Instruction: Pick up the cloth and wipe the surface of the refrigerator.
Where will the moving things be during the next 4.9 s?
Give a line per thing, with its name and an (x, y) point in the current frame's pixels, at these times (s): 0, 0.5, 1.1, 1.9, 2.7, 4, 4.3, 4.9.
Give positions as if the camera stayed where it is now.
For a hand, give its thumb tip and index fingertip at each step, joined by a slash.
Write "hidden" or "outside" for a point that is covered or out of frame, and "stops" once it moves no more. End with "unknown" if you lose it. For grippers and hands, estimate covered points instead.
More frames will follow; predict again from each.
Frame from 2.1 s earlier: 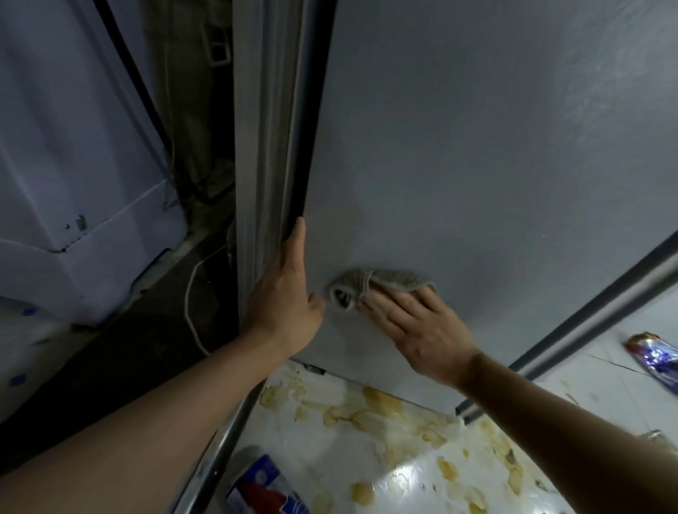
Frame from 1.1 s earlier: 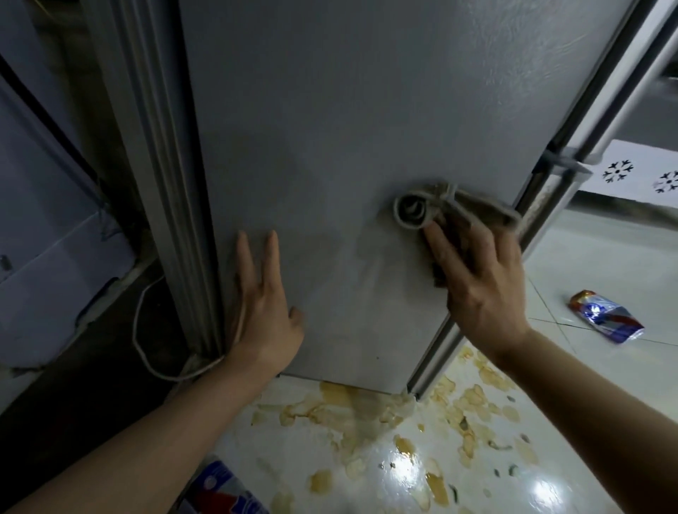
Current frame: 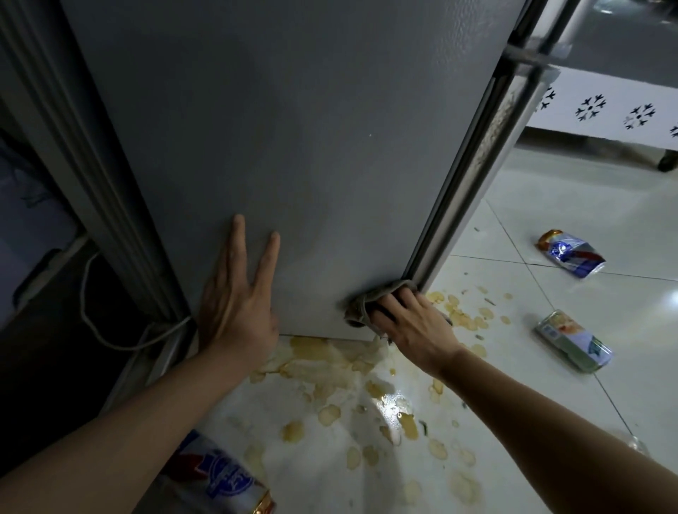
gray-brown cleaning cloth: (378, 305) (349, 313) (298, 307) (238, 278) (220, 312) (310, 332) (357, 308) (389, 329)
left hand: (265, 309)/(271, 232) (241, 321)/(267, 251) (190, 327)/(204, 254) (184, 317)/(147, 246) (142, 322)/(133, 273) (214, 332)/(174, 273) (216, 332)/(175, 273) (218, 337)/(173, 275)
right hand: (393, 324)/(373, 306) (367, 334)/(339, 314) (318, 325)/(283, 307) (244, 300)/(216, 280) (213, 340)/(177, 319) (323, 350)/(291, 343) (370, 332)/(336, 312) (392, 350)/(368, 336)

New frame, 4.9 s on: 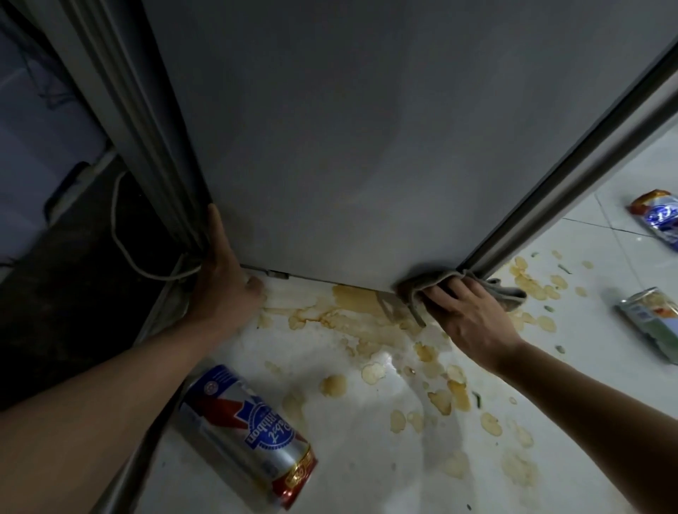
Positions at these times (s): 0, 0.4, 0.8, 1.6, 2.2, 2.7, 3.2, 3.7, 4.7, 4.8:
gray-brown cleaning cloth: (453, 289) (354, 279) (282, 271) (308, 274) (406, 293) (471, 306) (509, 327) (452, 301) (597, 173) (652, 128)
left hand: (258, 277)/(209, 201) (238, 280)/(207, 200) (218, 279)/(212, 201) (223, 279)/(211, 201) (304, 286)/(341, 247) (337, 287)/(388, 241) (380, 294)/(448, 253) (434, 256)/(470, 235) (521, 118)/outside (529, 100)/outside
right hand: (454, 314)/(426, 295) (353, 312)/(328, 289) (259, 292)/(244, 282) (300, 300)/(266, 273) (386, 316)/(365, 295) (449, 326)/(429, 298) (519, 332)/(514, 303) (448, 308)/(474, 271) (598, 169)/(628, 164) (649, 123)/outside

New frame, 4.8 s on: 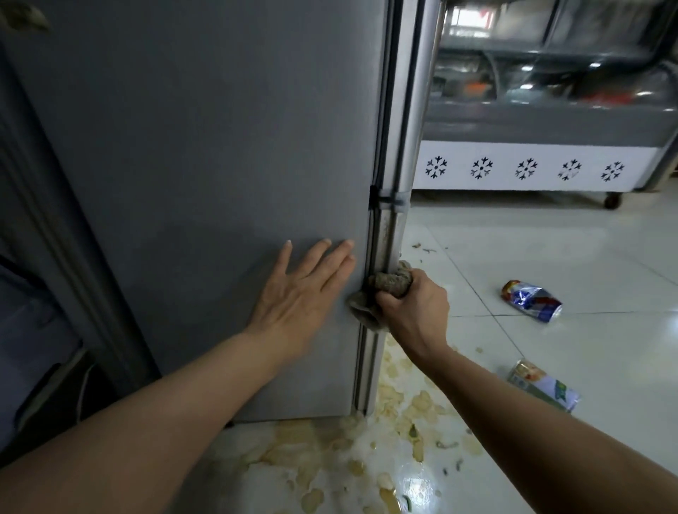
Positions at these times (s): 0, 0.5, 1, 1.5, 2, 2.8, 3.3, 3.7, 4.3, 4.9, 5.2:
gray-brown cleaning cloth: (381, 293) (389, 224) (406, 117) (424, 9) outside hidden hidden outside outside outside outside
left hand: (310, 299)/(351, 241) (310, 216)/(356, 143) (337, 74)/outside (345, 15)/outside outside unknown
right hand: (379, 291)/(393, 286) (390, 219)/(408, 217) (407, 105)/(428, 109) outside outside unknown

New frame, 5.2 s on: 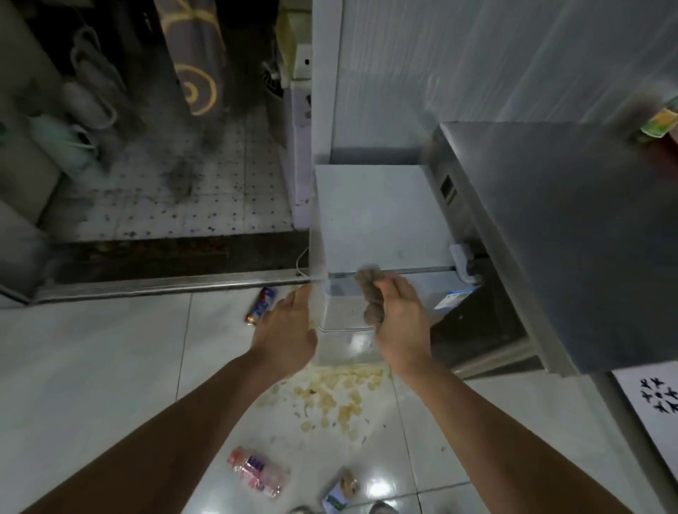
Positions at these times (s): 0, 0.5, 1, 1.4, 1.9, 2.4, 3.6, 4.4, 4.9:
gray-brown cleaning cloth: (372, 294) (350, 275) (436, 279) (404, 284) (465, 284) (469, 294) (407, 302) (366, 299) (326, 306)
left hand: (313, 327)/(310, 279) (324, 318)/(315, 278) (348, 315)/(355, 285) (354, 307)/(356, 286) (356, 307)/(355, 285) (338, 309)/(332, 293) (327, 310)/(322, 292) (323, 324)/(325, 307) (310, 329)/(302, 308)
right hand: (384, 315)/(375, 281) (339, 300)/(333, 284) (428, 298)/(431, 273) (399, 301)/(402, 275) (458, 300)/(470, 281) (451, 299)/(479, 290) (393, 312)/(397, 300) (360, 315)/(356, 299) (330, 322)/(319, 311)

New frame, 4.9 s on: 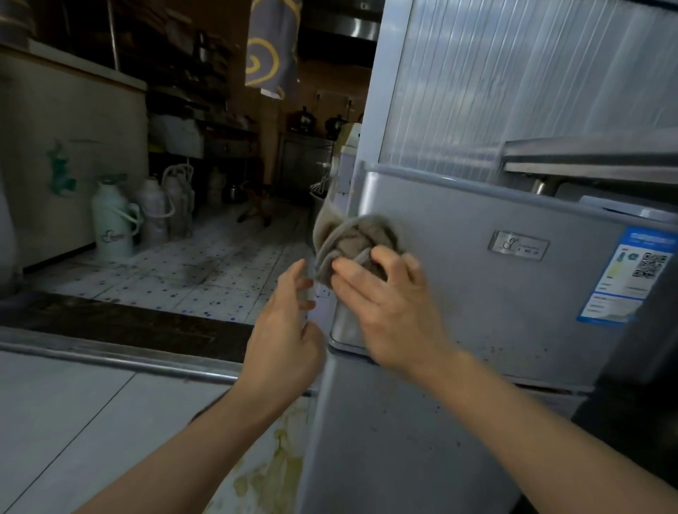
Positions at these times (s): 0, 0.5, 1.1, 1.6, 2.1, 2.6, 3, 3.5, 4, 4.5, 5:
gray-brown cleaning cloth: (357, 247) (427, 216) (500, 273) (575, 286) (647, 268) (577, 379) (569, 400) (504, 382) (571, 405) (552, 405) (434, 380)
left hand: (311, 320)/(307, 255) (335, 320)/(336, 256) (376, 319)/(339, 266) (372, 322)/(339, 270) (369, 323)/(338, 272) (370, 323)/(346, 273) (351, 365)/(339, 334) (345, 364)/(328, 334) (348, 369)/(329, 335) (347, 367)/(328, 335) (321, 381)/(330, 346)
right hand: (359, 290)/(339, 270) (443, 266)/(414, 219) (491, 327)/(486, 279) (529, 320)/(564, 277) (602, 279)/(669, 249) (572, 374)/(606, 369) (559, 394)/(609, 382) (457, 389)/(479, 374) (544, 412)/(566, 390) (525, 412)/(543, 387) (410, 412)/(416, 367)

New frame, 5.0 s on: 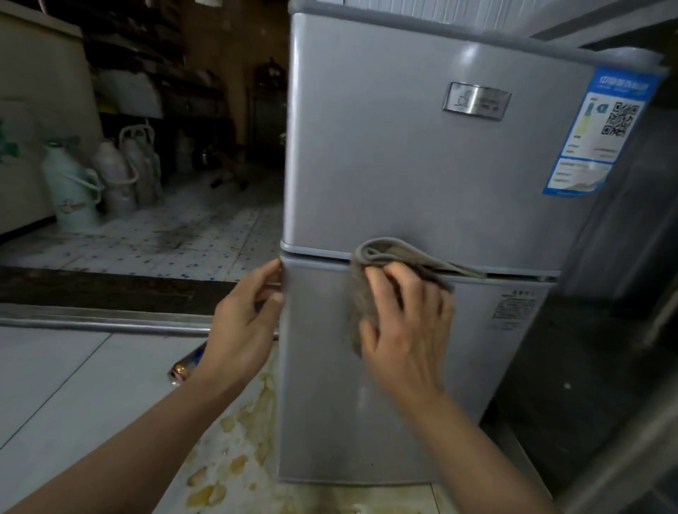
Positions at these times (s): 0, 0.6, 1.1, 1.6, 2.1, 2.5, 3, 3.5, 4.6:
gray-brown cleaning cloth: (396, 278) (312, 255) (314, 347) (356, 337) (414, 317) (459, 296) (514, 301) (541, 304) (421, 411)
left hand: (277, 291)/(285, 255) (239, 302)/(245, 270) (233, 312)/(238, 282) (292, 312)/(286, 279) (313, 317)/(284, 302) (312, 317)/(282, 301) (310, 318)/(283, 301) (299, 342)/(281, 335) (294, 357)/(284, 354)
right hand: (374, 313)/(377, 266) (286, 283)/(278, 250) (292, 370)/(275, 353) (352, 365)/(335, 334) (415, 348)/(398, 317) (464, 331)/(452, 297) (486, 324)/(505, 306) (509, 324)/(532, 304) (415, 435)/(411, 407)

